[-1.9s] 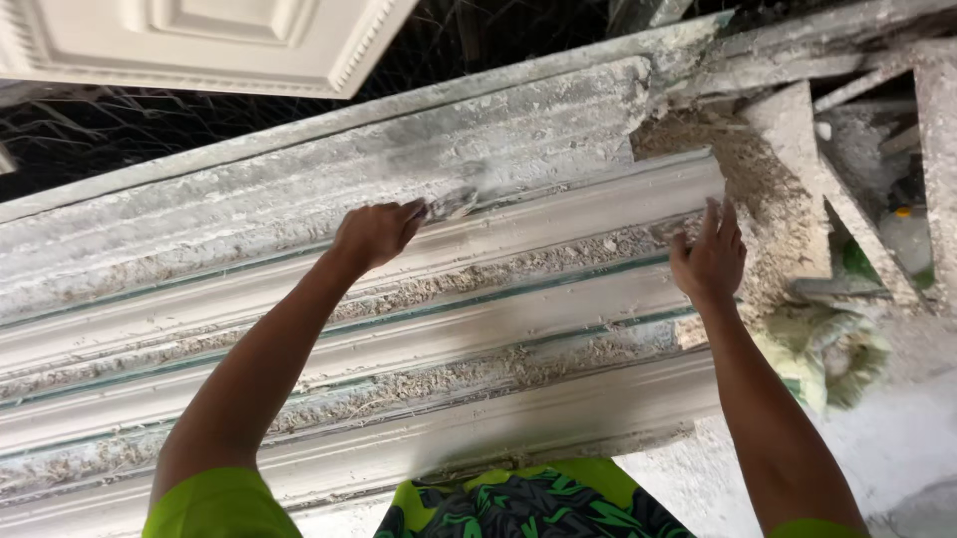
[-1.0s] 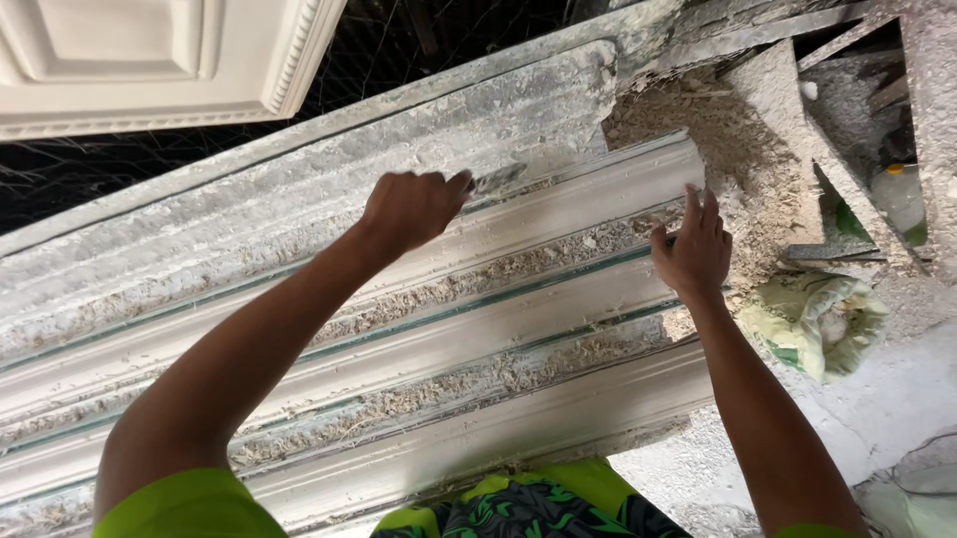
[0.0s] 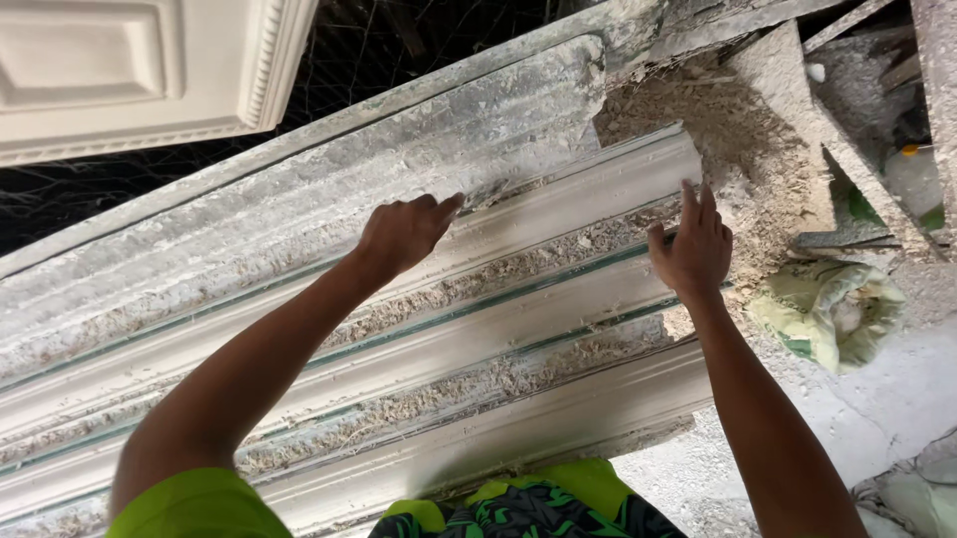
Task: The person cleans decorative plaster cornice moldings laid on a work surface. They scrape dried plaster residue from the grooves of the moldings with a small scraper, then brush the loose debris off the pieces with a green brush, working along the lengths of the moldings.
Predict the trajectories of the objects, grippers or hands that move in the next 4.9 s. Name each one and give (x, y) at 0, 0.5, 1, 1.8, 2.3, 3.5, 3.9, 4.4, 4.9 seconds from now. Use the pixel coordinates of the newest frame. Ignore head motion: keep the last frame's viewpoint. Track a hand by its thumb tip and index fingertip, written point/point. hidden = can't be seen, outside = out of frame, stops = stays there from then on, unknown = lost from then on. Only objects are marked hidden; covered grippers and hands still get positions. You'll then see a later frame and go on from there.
small metal scraper: (473, 202) (499, 186) (576, 156) (533, 168) (679, 113) (430, 217) (415, 236) (410, 380) outside
left hand: (449, 217)/(458, 192) (459, 206)/(476, 178) (527, 171)/(555, 144) (496, 189)/(527, 159) (654, 122)/(658, 122) (385, 236)/(407, 216) (394, 270)/(392, 252) (426, 414)/(407, 398) outside
right hand: (659, 224)/(691, 180) (647, 220)/(681, 178) (647, 213)/(677, 175) (649, 212)/(679, 172) (650, 206)/(679, 167) (660, 210)/(686, 174) (664, 199)/(686, 161) (495, 270)/(486, 248) (280, 431)/(286, 424)

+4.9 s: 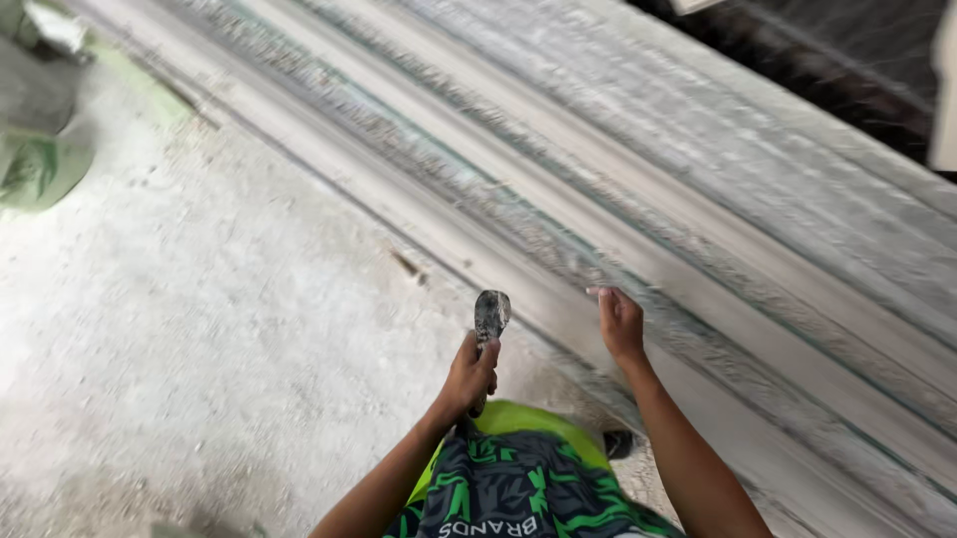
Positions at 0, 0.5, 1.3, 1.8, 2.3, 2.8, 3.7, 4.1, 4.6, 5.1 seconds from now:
small metal scraper: (489, 324) (378, 275) (334, 81) outside outside (382, 70) (415, 91) (497, 144) (543, 182) (525, 177)
left hand: (495, 343)/(491, 353) (379, 286)/(392, 310) (317, 104)/(324, 93) outside outside (354, 71)/(371, 79) (389, 92)/(398, 100) (471, 144)/(471, 152) (512, 191)/(520, 190) (497, 179)/(494, 183)
right hand: (602, 289)/(590, 290) (479, 220)/(476, 222) (391, 140)/(403, 134) (429, 131)/(468, 141) (431, 136)/(469, 147) (434, 136)/(478, 148) (439, 135)/(486, 159) (462, 172)/(503, 179) (558, 268)/(586, 271) (541, 263)/(574, 264)

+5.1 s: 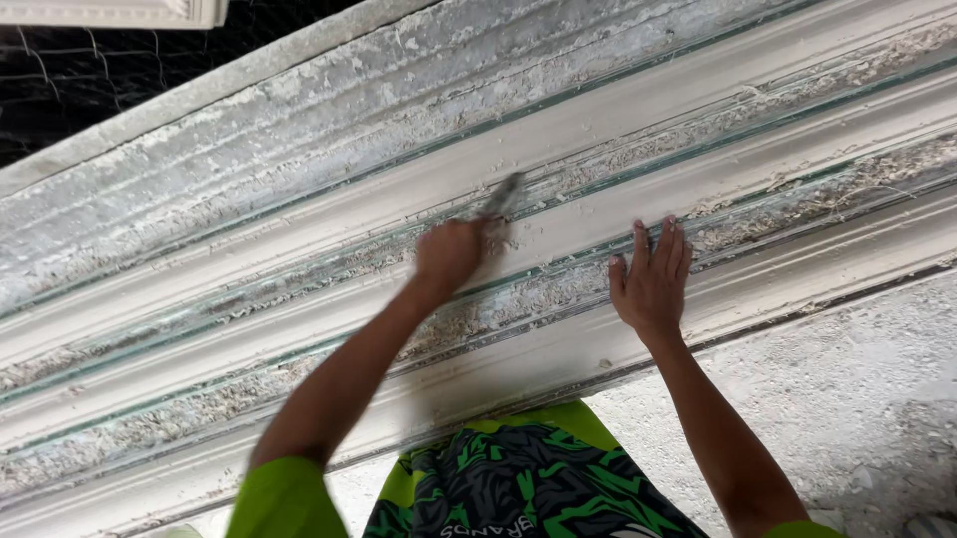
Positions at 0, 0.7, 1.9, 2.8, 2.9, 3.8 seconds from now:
small metal scraper: (499, 199) (552, 180) (255, 331) (186, 328) (149, 342) (117, 358)
left hand: (485, 233)/(481, 234) (532, 216)/(543, 199) (279, 349)/(279, 333) (182, 341)/(186, 334) (155, 354)/(155, 346) (108, 366)/(103, 358)
right hand: (615, 257)/(640, 222) (619, 256)/(640, 221) (308, 373)/(280, 331) (180, 338)/(186, 318) (148, 351)/(157, 332) (112, 366)/(123, 347)

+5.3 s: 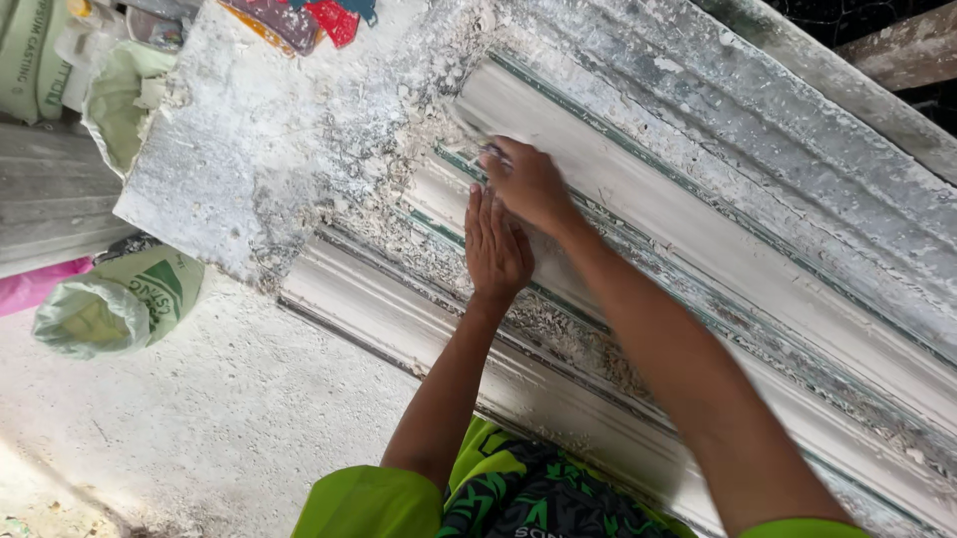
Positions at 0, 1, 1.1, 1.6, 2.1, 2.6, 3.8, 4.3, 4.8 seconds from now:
small metal scraper: (487, 151) (549, 188) (542, 188) (476, 144) (519, 181) (597, 209) (685, 258) (710, 283) (759, 307)
left hand: (511, 220)/(496, 191) (533, 238)/(541, 219) (545, 247)/(548, 222) (445, 173)/(473, 163) (465, 184)/(496, 178) (558, 217)/(574, 210) (649, 250)/(665, 238) (674, 278)/(685, 262) (741, 305)/(718, 290)
right hand: (487, 161)/(492, 145) (565, 249)/(566, 217) (561, 265)/(554, 227) (778, 372)/(801, 358) (780, 380)/(796, 366) (795, 390)/(813, 377) (807, 412)/(830, 402) (808, 410)/(834, 401) (809, 406)/(838, 403)

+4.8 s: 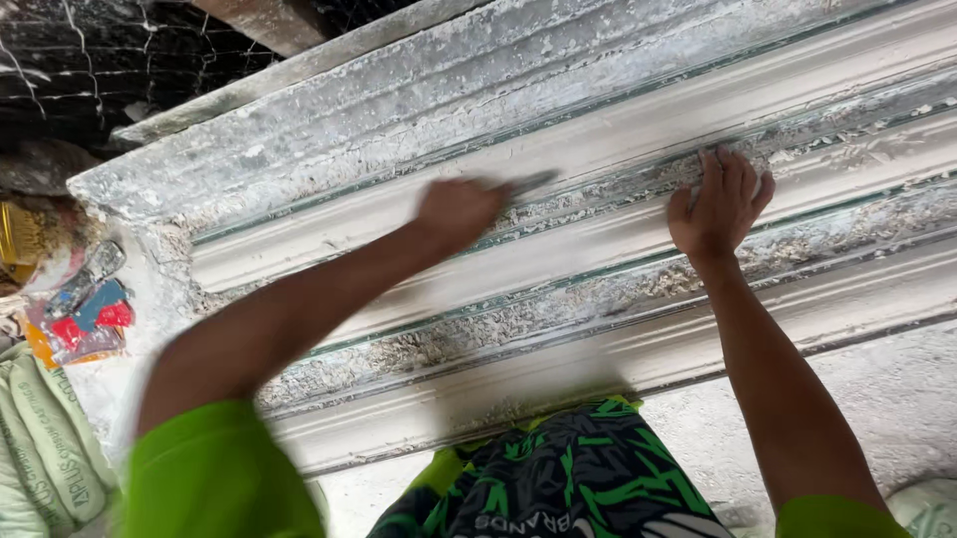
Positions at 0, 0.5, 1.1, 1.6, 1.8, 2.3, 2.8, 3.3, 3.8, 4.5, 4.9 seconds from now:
small metal scraper: (523, 184) (547, 180) (626, 154) (665, 131) (586, 153) (613, 145) (653, 139) (692, 126) (780, 99) (752, 110) (922, 47)
left hand: (502, 200)/(490, 201) (531, 195)/(516, 200) (587, 174)/(602, 157) (617, 154)/(628, 140) (552, 195)/(565, 158) (582, 173)/(592, 148) (620, 165)/(630, 141) (659, 149)/(664, 133) (741, 121)/(750, 103) (720, 128)/(725, 105) (875, 60)/(885, 47)
right hand: (685, 189)/(706, 162) (687, 192)/(707, 160) (687, 189)/(711, 157) (671, 190)/(698, 156) (672, 195)/(695, 161) (926, 97)/(950, 71) (938, 98)/(948, 75) (935, 103)/(940, 80) (938, 99)/(943, 76) (924, 100)/(952, 76) (892, 104)/(912, 94)

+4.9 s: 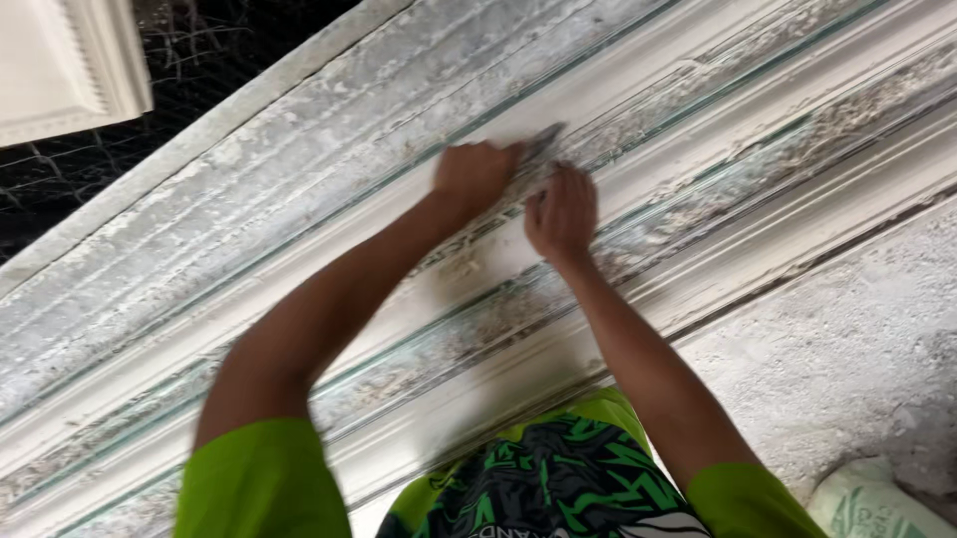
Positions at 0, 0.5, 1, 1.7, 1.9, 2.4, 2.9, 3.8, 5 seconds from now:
small metal scraper: (538, 145) (539, 141) (580, 131) (394, 255) (482, 201) (542, 167) (590, 131) (546, 147) (688, 50)
left hand: (503, 164)/(516, 148) (514, 165)/(510, 143) (549, 155)/(546, 134) (384, 283)/(371, 253) (473, 236)/(465, 206) (529, 202)/(534, 184) (571, 166)/(574, 137) (532, 168)/(528, 148) (653, 70)/(668, 45)
right hand: (532, 194)/(544, 183) (735, 78)/(747, 51) (727, 83)/(746, 49) (732, 80)/(744, 50) (724, 77)/(743, 48) (718, 77)/(742, 39) (729, 79)/(744, 43) (730, 94)/(748, 56) (732, 69)/(756, 27)

